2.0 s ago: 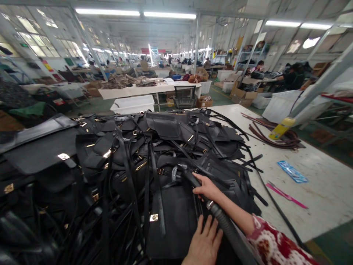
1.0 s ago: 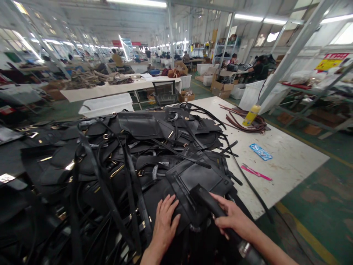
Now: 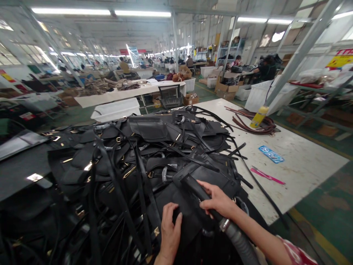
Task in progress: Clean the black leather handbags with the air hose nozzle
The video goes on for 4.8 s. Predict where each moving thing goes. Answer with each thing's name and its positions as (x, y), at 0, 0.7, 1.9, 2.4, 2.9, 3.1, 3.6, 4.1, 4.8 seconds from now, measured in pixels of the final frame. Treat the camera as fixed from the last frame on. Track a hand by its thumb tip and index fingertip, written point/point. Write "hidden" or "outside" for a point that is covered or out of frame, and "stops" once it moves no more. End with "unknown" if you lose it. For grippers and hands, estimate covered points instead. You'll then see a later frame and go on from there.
black air hose nozzle: (199, 191) (187, 199) (195, 219) (194, 202) (193, 190) (193, 185) (229, 220) (227, 243) (232, 235)
black leather handbag: (197, 185) (180, 185) (191, 184) (195, 178) (189, 178) (190, 175) (195, 182) (201, 186) (204, 188)
left hand: (180, 214)/(179, 207) (177, 215)/(175, 207) (176, 182)/(185, 182) (185, 192)/(186, 191) (181, 178)/(181, 177) (182, 176)/(181, 176) (195, 209)/(202, 209) (207, 215)/(213, 218) (192, 218)/(197, 211)
right hand: (201, 206)/(195, 181) (192, 217)/(186, 191) (199, 253)/(199, 213) unknown

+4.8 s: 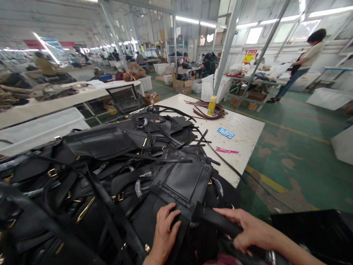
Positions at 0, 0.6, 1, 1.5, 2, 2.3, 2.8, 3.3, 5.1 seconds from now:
black air hose nozzle: (214, 219) (196, 211) (190, 204) (180, 197) (195, 196) (187, 202) (174, 203) (173, 203) (214, 179)
left hand: (178, 222)/(181, 213) (176, 222)/(176, 212) (179, 232)/(183, 218) (172, 223)/(170, 215) (167, 211)/(169, 212) (165, 204)/(165, 213) (154, 199)/(163, 209) (149, 199)/(163, 209) unknown
right hand: (239, 247)/(212, 208) (217, 232)/(195, 205) (207, 222)/(186, 199) (186, 211)/(174, 188) (207, 214)/(191, 188) (203, 221)/(184, 195) (188, 220)/(174, 194) (186, 221)/(173, 195) (221, 188)/(211, 173)

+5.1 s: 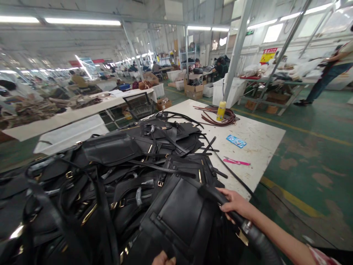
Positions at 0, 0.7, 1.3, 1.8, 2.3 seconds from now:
black air hose nozzle: (215, 196) (180, 179) (178, 240) (150, 240) hidden
black leather handbag: hidden hidden (170, 228) (167, 224) (139, 202)
right hand: (222, 209)/(213, 189) (178, 185)/(177, 173) outside/(176, 229) outside/(151, 224) unknown

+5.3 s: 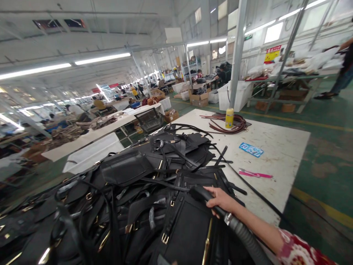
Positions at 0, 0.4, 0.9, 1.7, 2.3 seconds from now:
black air hose nozzle: (204, 196) (196, 209) (201, 204) (209, 197) (209, 215)
black leather handbag: (190, 228) (196, 219) (185, 202) (202, 221) (202, 210)
right hand: (208, 206)/(201, 188) (208, 225)/(197, 203) (161, 254)/(154, 240) (211, 209)/(207, 191) (215, 225)/(204, 206)

